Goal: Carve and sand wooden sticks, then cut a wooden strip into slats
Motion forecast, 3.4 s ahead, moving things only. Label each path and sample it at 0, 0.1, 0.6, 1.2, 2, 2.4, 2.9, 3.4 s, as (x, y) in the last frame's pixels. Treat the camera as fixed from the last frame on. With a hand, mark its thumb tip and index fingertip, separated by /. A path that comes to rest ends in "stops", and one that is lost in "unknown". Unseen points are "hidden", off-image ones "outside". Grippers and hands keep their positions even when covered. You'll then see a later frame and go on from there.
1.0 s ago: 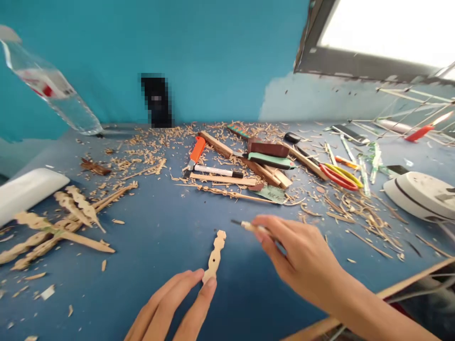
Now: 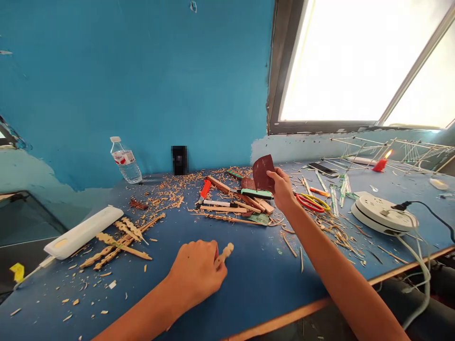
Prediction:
carved wooden stick: (222, 258) (225, 243) (231, 248) hidden hidden (198, 240) (212, 239) (223, 221)
brown sandpaper sheet with green back: (263, 173) (262, 174) (250, 207) (226, 252) (220, 259) (256, 167) (246, 181) (246, 181)
left hand: (229, 259)/(217, 263) (231, 243)/(222, 250) (235, 236)/(229, 266) (220, 289)/(225, 284) unknown
right hand: (264, 166)/(263, 166) (264, 168)/(261, 167) (265, 215)/(257, 209) (243, 271)/(218, 253) (240, 263)/(217, 252) (260, 163)/(259, 162) (222, 222)/(218, 226) (247, 194)/(247, 203)

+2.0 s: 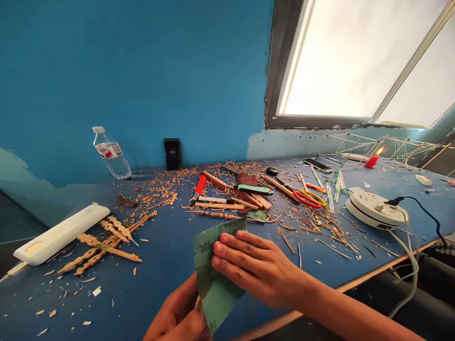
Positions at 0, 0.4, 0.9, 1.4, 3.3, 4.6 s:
carved wooden stick: hidden (192, 242) (208, 239) (220, 219) (225, 275) (220, 199)
brown sandpaper sheet with green back: (219, 268) (254, 162) (246, 175) stops
right hand: (240, 266)/(215, 256) (258, 158)/(258, 157) (219, 221)/(215, 225) (246, 191)/(245, 200) (233, 209)/(234, 207) (252, 183)/(251, 185)

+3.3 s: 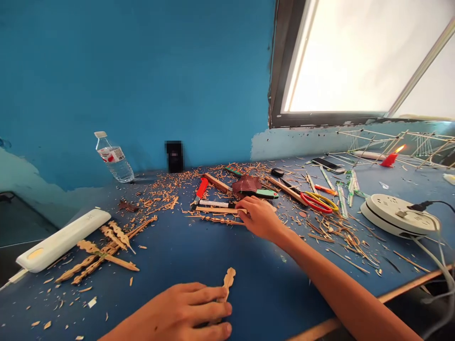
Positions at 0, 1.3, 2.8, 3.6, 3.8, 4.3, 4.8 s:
carved wooden stick: (224, 292) (215, 210) (200, 175) (205, 162) (199, 144) (197, 143) (195, 178)
green and black utility knife: (264, 193) (256, 183) (222, 149) hidden hidden (219, 104) (255, 113)
left hand: outside (228, 200)/(226, 210) (213, 155)/(215, 170) (219, 150)/(219, 167) (214, 151)/(210, 169) (206, 140)/(205, 166) (201, 145)/(211, 154)
right hand: (234, 215)/(235, 213) (254, 188)/(254, 189) (224, 168)/(233, 164) (239, 163)/(243, 152) (239, 164)/(240, 151) (224, 158)/(233, 144) (252, 133)/(256, 137)

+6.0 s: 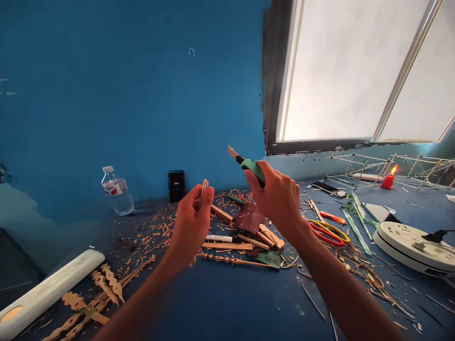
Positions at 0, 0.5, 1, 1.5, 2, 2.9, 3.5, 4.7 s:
carved wooden stick: (203, 197) (203, 259) (203, 237) (209, 203) (212, 202) (210, 223) (205, 214) (209, 219)
green and black utility knife: (250, 168) (249, 180) (272, 166) (242, 198) (242, 196) (237, 165) (245, 190) (237, 181)
left hand: (214, 185)/(206, 207) (238, 201)/(233, 217) (226, 197)/(232, 207) (226, 200)/(220, 207) (226, 195)/(219, 213) (221, 187)/(223, 195) (233, 199)/(222, 214) (215, 180)/(222, 188)
right hand: (245, 174)/(248, 177) (233, 195)/(236, 200) (258, 174)/(269, 182) (244, 205)/(259, 204) (239, 201)/(255, 203) (236, 175)/(243, 176) (256, 199)/(260, 197) (239, 188)/(241, 191)

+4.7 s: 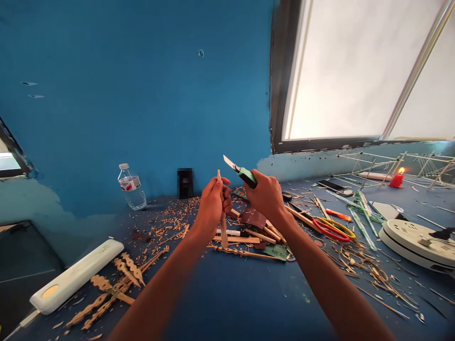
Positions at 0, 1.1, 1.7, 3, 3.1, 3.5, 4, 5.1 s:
carved wooden stick: (222, 210) (222, 210) (226, 186) (244, 197) (245, 196) (231, 195) (215, 190) (223, 203)
green and black utility knife: (246, 176) (254, 167) (256, 181) (279, 166) (281, 166) (265, 177) (247, 181) (270, 171)
left hand: (228, 175)/(233, 183) (232, 173)/(228, 192) (238, 183)/(233, 197) (251, 193)/(249, 217) (253, 193)/(249, 218) (246, 191)/(245, 201) (231, 173)/(226, 187) (237, 184)/(242, 177)
right hand: (248, 183)/(250, 186) (258, 176)/(258, 178) (263, 189)/(266, 188) (254, 190)/(255, 189) (253, 195)/(255, 191) (261, 184)/(271, 188) (258, 185)/(259, 186) (261, 178)/(276, 184)

